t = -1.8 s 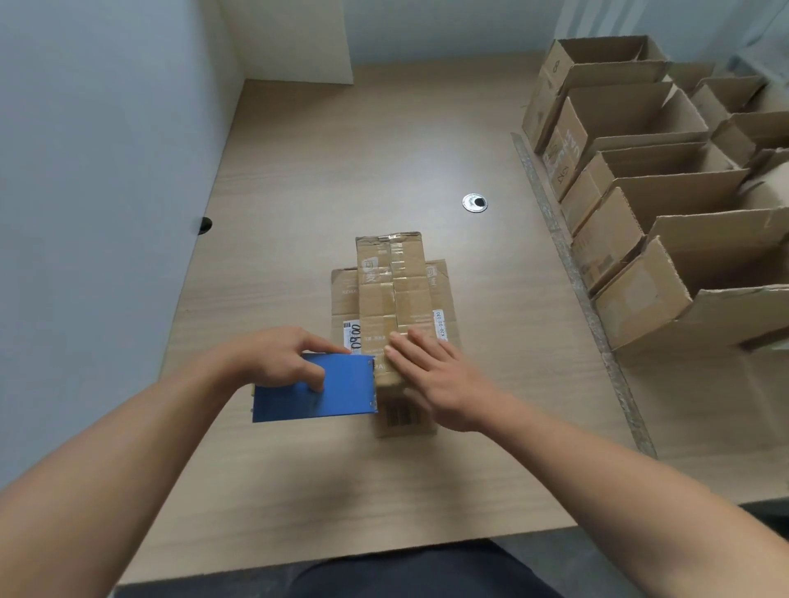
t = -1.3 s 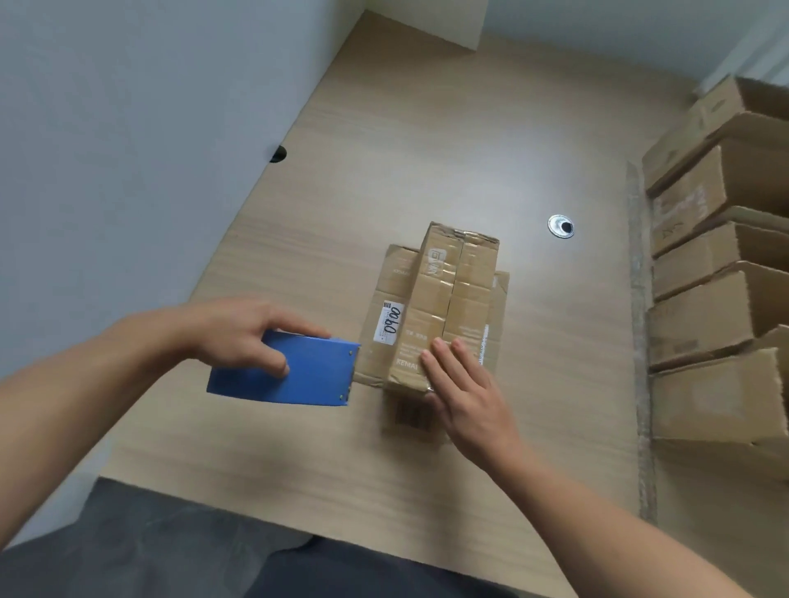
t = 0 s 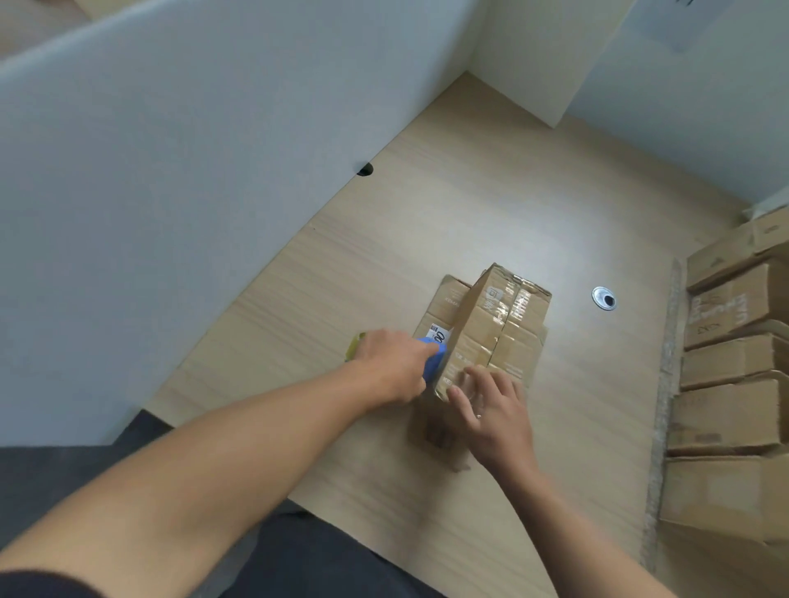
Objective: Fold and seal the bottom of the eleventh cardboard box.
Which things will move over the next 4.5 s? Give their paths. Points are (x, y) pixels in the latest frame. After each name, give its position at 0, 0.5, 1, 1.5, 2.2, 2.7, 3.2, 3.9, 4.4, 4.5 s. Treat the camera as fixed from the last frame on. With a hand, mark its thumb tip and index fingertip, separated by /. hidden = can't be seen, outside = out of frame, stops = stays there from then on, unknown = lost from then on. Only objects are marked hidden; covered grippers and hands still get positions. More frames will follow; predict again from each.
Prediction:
brown cardboard box with white labels: (483, 345) (481, 352) (482, 355) (472, 374) (502, 398) (517, 414) (513, 411) (484, 365) (490, 364) (490, 364)
blue tape dispenser: (397, 359) (346, 356) (349, 367) (359, 348) (347, 338) (356, 348) (357, 349) (375, 379) (404, 395) (410, 409)
left hand: (416, 370)/(431, 349) (353, 344)/(375, 303) (354, 357)/(373, 315) (363, 338)/(383, 295) (349, 328)/(374, 286) (357, 339)/(382, 296) (359, 340)/(387, 298) (358, 403)/(404, 391) (381, 417)/(436, 401) (381, 426)/(443, 403)
right hand: (454, 384)/(463, 366) (427, 393)/(475, 342) (450, 377)/(468, 359) (479, 433)/(472, 358) (480, 404)/(470, 356) (445, 394)/(471, 349) (430, 394)/(451, 370) (461, 418)/(466, 371) (465, 401)/(463, 408) (469, 410)/(465, 417)

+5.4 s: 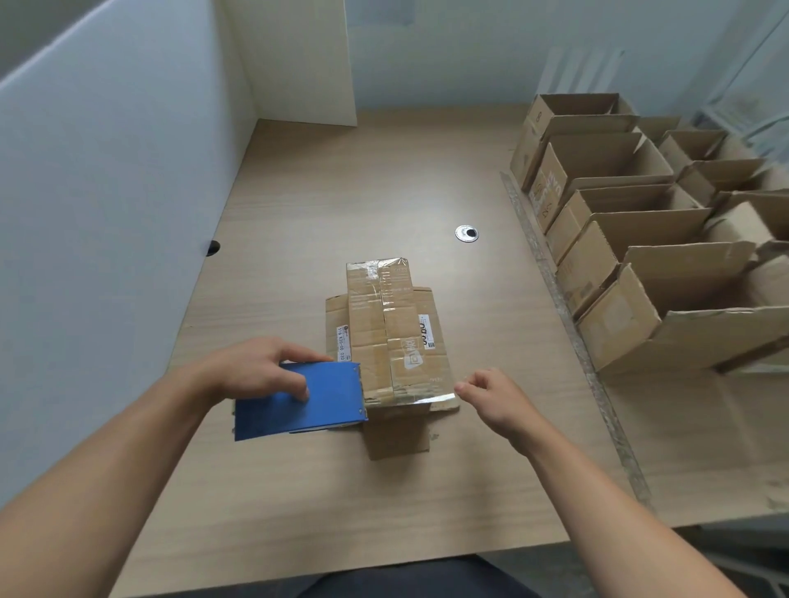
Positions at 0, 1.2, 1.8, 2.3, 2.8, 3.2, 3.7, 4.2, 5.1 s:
brown cardboard box with white labels: (386, 345) (386, 345) (367, 333) (354, 334) (348, 336) (348, 346) (339, 379) (345, 368) (393, 399)
blue tape dispenser: (300, 401) (304, 403) (295, 412) (274, 428) (309, 414) (294, 416) (209, 438) stops
left hand: (304, 394)/(339, 369) (313, 396)/(344, 371) (296, 410)/(326, 371) (276, 419)/(302, 383) (308, 392)/(311, 392) (297, 411)/(303, 371) (238, 446)/(215, 404) (353, 414)/(322, 397) (345, 411)/(349, 394)
right hand: (456, 385)/(473, 400) (419, 395)/(429, 406) (378, 397)/(367, 362) (378, 397)/(367, 364) (369, 400)/(364, 360) (360, 403)/(356, 365) (354, 433)/(363, 376) (358, 430)/(403, 374) (422, 356)/(461, 304)

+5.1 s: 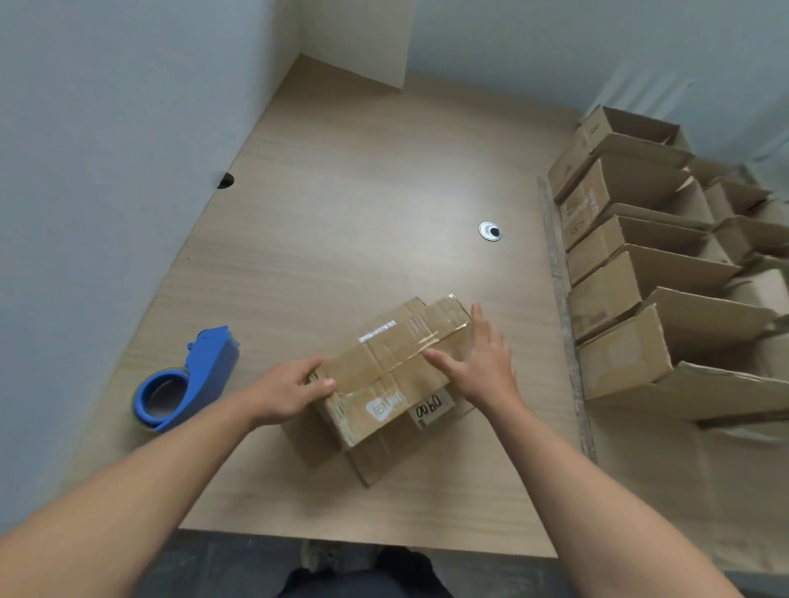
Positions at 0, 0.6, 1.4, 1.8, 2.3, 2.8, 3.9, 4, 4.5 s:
brown cardboard box with white labels: (390, 385) (408, 380) (448, 317) (443, 302) (449, 331) (436, 351) (446, 370) (446, 371) (435, 368)
left hand: (335, 384)/(341, 367) (347, 374)/(308, 344) (388, 314)/(338, 286) (368, 312)/(331, 274) (386, 348)/(343, 304) (388, 383)/(320, 324) (402, 436)/(385, 315) (405, 443)/(386, 317) (400, 390)/(389, 313)
right hand: (426, 348)/(476, 303) (471, 337)/(468, 336) (533, 289)/(502, 293) (525, 296)/(517, 284) (544, 321)/(516, 301) (518, 367)/(516, 319) (531, 363)/(515, 337) (530, 363)/(513, 338) (517, 365)/(508, 336)

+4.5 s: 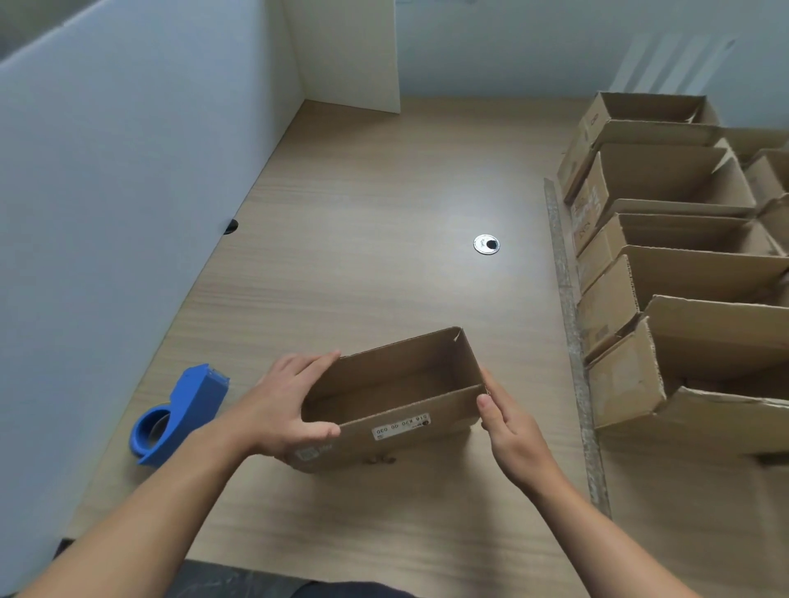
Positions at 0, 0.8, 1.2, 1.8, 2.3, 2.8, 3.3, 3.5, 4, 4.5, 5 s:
brown cardboard box with white labels: (385, 401) (388, 403) (387, 404) (387, 403) (382, 405) (382, 397) (385, 399) (384, 393) (407, 416) (540, 579) outside
left hand: (339, 426)/(340, 345) (342, 468)/(323, 363) (333, 457)/(323, 367) (323, 451)/(306, 363) (283, 399)/(279, 360) (290, 400)/(270, 355) (307, 473)/(281, 404) (328, 467)/(304, 421) (333, 455)/(325, 424) (380, 550)/(370, 474) (617, 596)/(597, 511)
right hand: (479, 395)/(475, 362) (485, 373)/(468, 354) (483, 375)/(467, 352) (470, 352)/(469, 323) (448, 345)/(435, 345) (455, 342)/(449, 322) (507, 412)/(494, 382) (464, 436)/(454, 401) (475, 467)/(518, 400) outside outside

